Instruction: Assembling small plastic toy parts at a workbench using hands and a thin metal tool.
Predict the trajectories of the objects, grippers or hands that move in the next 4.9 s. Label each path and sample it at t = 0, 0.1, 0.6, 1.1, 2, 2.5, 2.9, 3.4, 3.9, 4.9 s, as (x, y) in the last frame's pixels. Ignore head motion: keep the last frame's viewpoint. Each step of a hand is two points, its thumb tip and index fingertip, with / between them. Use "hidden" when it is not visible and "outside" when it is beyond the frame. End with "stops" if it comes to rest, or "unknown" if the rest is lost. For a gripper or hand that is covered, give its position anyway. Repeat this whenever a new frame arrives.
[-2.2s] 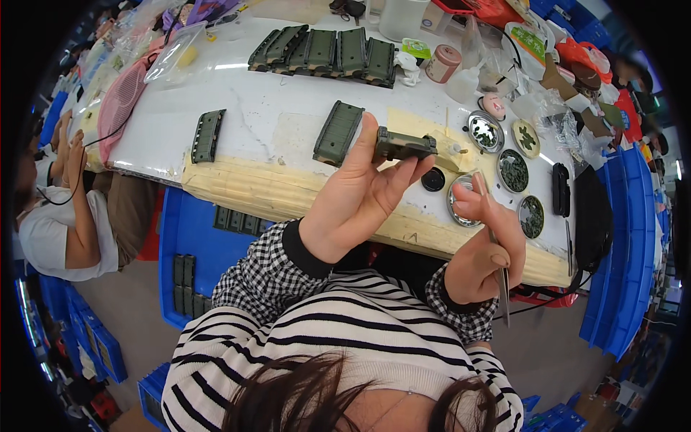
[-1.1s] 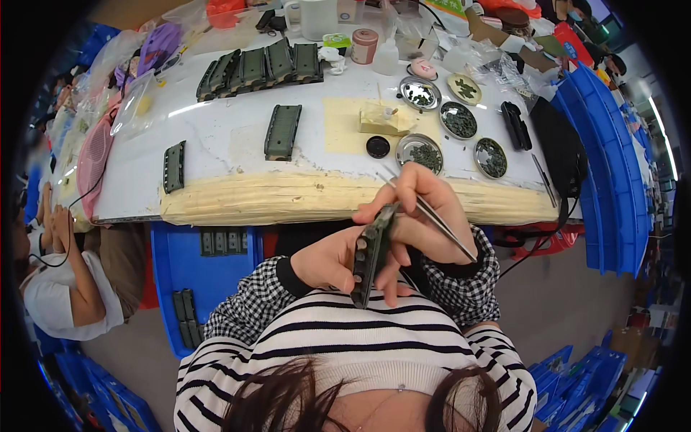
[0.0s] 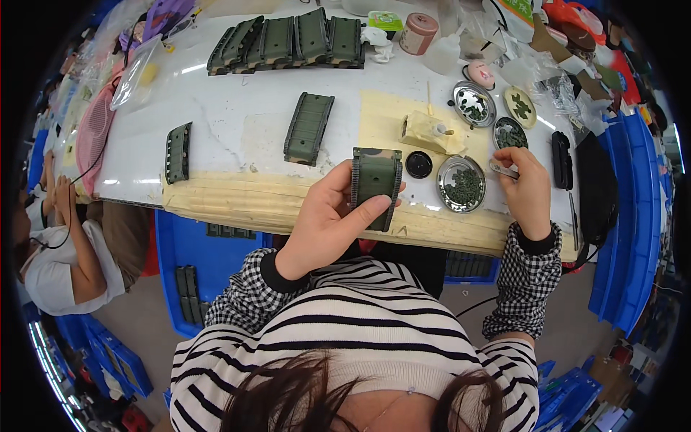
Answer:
green camouflage toy tank hull: (376, 188) (376, 187) (381, 191) (384, 199) (387, 209) (387, 211) (388, 212) (388, 209) (388, 208) (375, 202)
metal tweezers: (504, 170) (504, 169) (505, 173) (495, 236) (484, 213) (485, 213) (484, 210) (485, 207) (484, 212) (499, 159)
left hand: (382, 200)/(385, 163) (381, 200)/(385, 163) (383, 207)/(388, 167) (388, 217)/(392, 176) (388, 227)/(395, 186) (390, 226)/(397, 189) (391, 228)/(400, 193) (392, 226)/(399, 187) (391, 227)/(398, 187) (382, 214)/(385, 169)
right hand: (503, 170)/(504, 160) (503, 172)/(502, 160) (501, 173)/(501, 165) (471, 219)/(465, 195) (459, 203)/(437, 189) (442, 204)/(433, 190) (442, 202)/(432, 190) (444, 199)/(432, 188) (439, 211)/(434, 190) (494, 165)/(501, 163)

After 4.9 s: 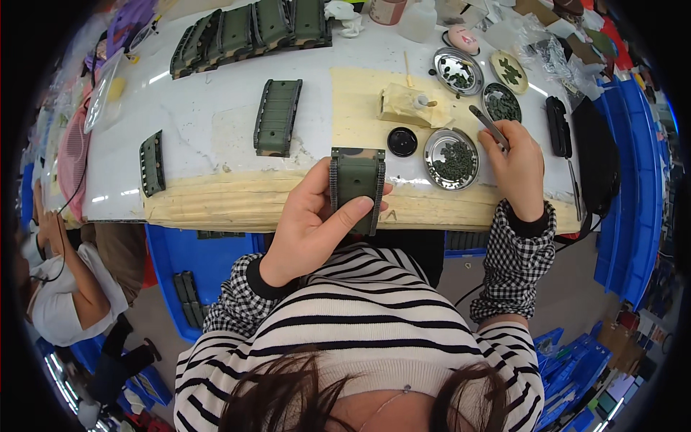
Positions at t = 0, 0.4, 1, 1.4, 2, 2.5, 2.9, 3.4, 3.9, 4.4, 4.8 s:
green camouflage toy tank hull: (356, 189) (352, 190) (370, 188) (360, 184) (343, 176) (353, 187) (358, 193) (356, 195) (355, 194) (353, 190) (340, 188)
metal tweezers: (491, 129) (481, 133) (494, 159) (403, 217) (401, 239) (431, 201) (417, 211) (417, 228) (435, 231) (440, 243) (540, 159)
left hand: (365, 202)/(364, 152) (364, 198)/(378, 175) (383, 196)/(394, 196) (373, 184)/(385, 189) (361, 178)/(368, 176) (360, 192)/(319, 108) (364, 199)/(322, 111) (361, 204)/(320, 118) (362, 205)/(309, 120) (358, 200)/(320, 119) (351, 185)/(330, 124)
right hand: (486, 135)/(493, 133) (492, 143)/(493, 134) (493, 168)/(493, 150) (396, 187)/(398, 169) (374, 180)/(373, 163) (400, 156)/(400, 142) (402, 169)/(397, 149) (408, 186)/(388, 157) (393, 180)/(392, 159) (418, 186)/(430, 153) (529, 165)/(536, 166)

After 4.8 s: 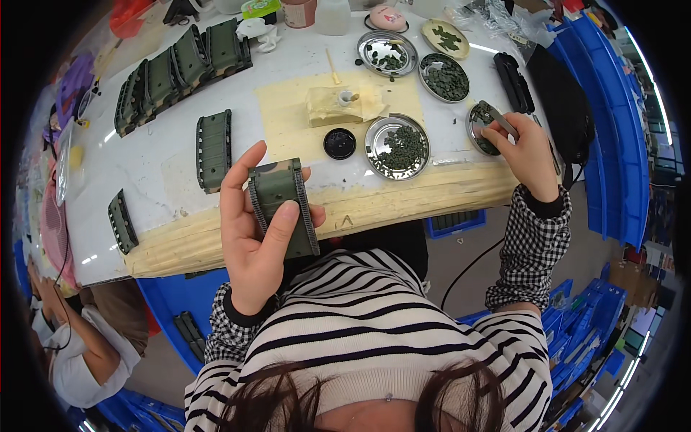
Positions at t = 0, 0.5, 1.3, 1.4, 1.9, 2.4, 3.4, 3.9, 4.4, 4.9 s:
green camouflage toy tank hull: (282, 210) (305, 219) (303, 233) (302, 231) (300, 217) (294, 225) (291, 221) (287, 210) (294, 229) (295, 230)
metal tweezers: (501, 121) (509, 139) (338, 281) (337, 282) (367, 245) (337, 245) (335, 271) (390, 119) (429, 159) (424, 153)
thin wooden glue applicator stick: (353, 97) (353, 97) (353, 97) (353, 97) (353, 97) (353, 97) (353, 97) (358, 95) (323, 157) (309, 166)
left hand: (291, 204)/(259, 148) (313, 211)/(328, 196) (291, 204)/(301, 223) (291, 204)/(301, 222) (309, 213)/(264, 140) (313, 223)/(260, 149) (307, 220)/(255, 148) (282, 184)/(290, 145) (274, 185)/(324, 163) (275, 186)/(323, 165)
right hand: (490, 130)/(498, 129) (461, 143)/(471, 140) (343, 228)/(311, 208) (346, 226)/(314, 210) (335, 191)/(325, 177) (322, 192)/(307, 177) (319, 208)/(299, 187) (373, 108)/(368, 90) (352, 136)/(343, 125) (346, 137)/(338, 133)

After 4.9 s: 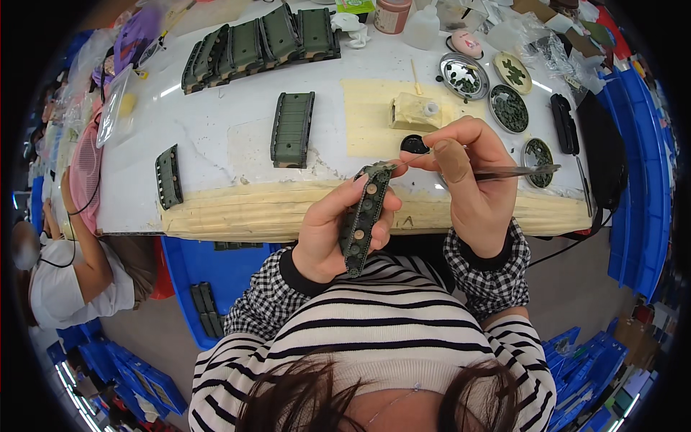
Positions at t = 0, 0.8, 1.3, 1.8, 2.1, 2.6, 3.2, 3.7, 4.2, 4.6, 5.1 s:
green camouflage toy tank hull: (365, 218) (362, 190) (367, 194) (362, 193) (359, 186) (197, 172) (190, 169) stops
green camouflage toy tank hull: (293, 130) (293, 130) (293, 130) (293, 130) (293, 130) (293, 130) (293, 130) (362, 198) (364, 170) (381, 176) (380, 252)
metal tweezers: (499, 173) (514, 189) (488, 181) (502, 151) (443, 121) (507, 176) (543, 209) (448, 211) (428, 224) (459, 228) (456, 258)
thin wooden glue applicator stick: (402, 161) (441, 131) (409, 161) (447, 114) (438, 102) stops
left hand: (353, 173)/(398, 165) (385, 197)/(358, 134) (387, 201)/(365, 139) (389, 201)/(360, 141) (354, 178)/(351, 143) (214, 168)/(181, 152) (278, 135)/(240, 106) (353, 226)/(352, 136) (310, 152)/(355, 126) (328, 160)/(376, 130) (378, 279)/(403, 243)
right hand: (439, 144)/(430, 139) (452, 127)/(455, 121) (431, 147)/(421, 146) (459, 111)/(457, 108) (450, 113)/(442, 89) (476, 131)/(476, 120) (586, 211)/(503, 171) (397, 236)/(423, 203) (377, 236)/(415, 199) (408, 218)/(445, 213) (414, 268)/(431, 246)

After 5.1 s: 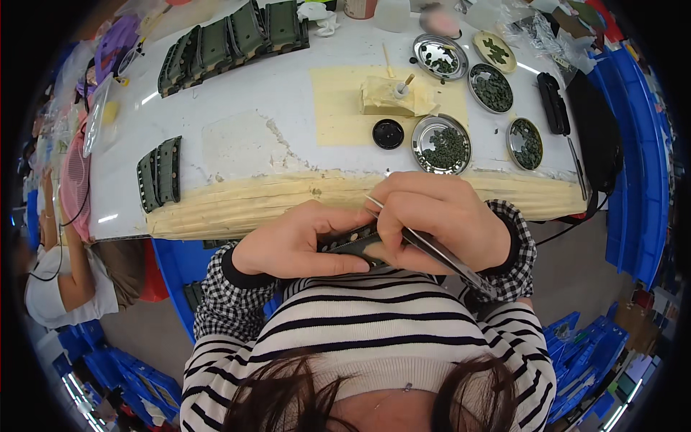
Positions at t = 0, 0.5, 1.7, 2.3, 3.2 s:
green camouflage toy tank hull: (356, 244) (319, 173) (362, 184) (371, 195) (310, 158)
metal tweezers: (432, 248) (492, 152) (456, 175) (449, 188) (467, 148)
left hand: (353, 273)/(379, 234) (335, 175)/(337, 141) (355, 157)/(369, 179) (345, 150)/(366, 182) (313, 162)/(306, 117)
right hand: (387, 260)/(403, 236) (463, 135)/(458, 124) (406, 173)/(390, 163) (399, 188)/(381, 169) (423, 132)/(408, 129)

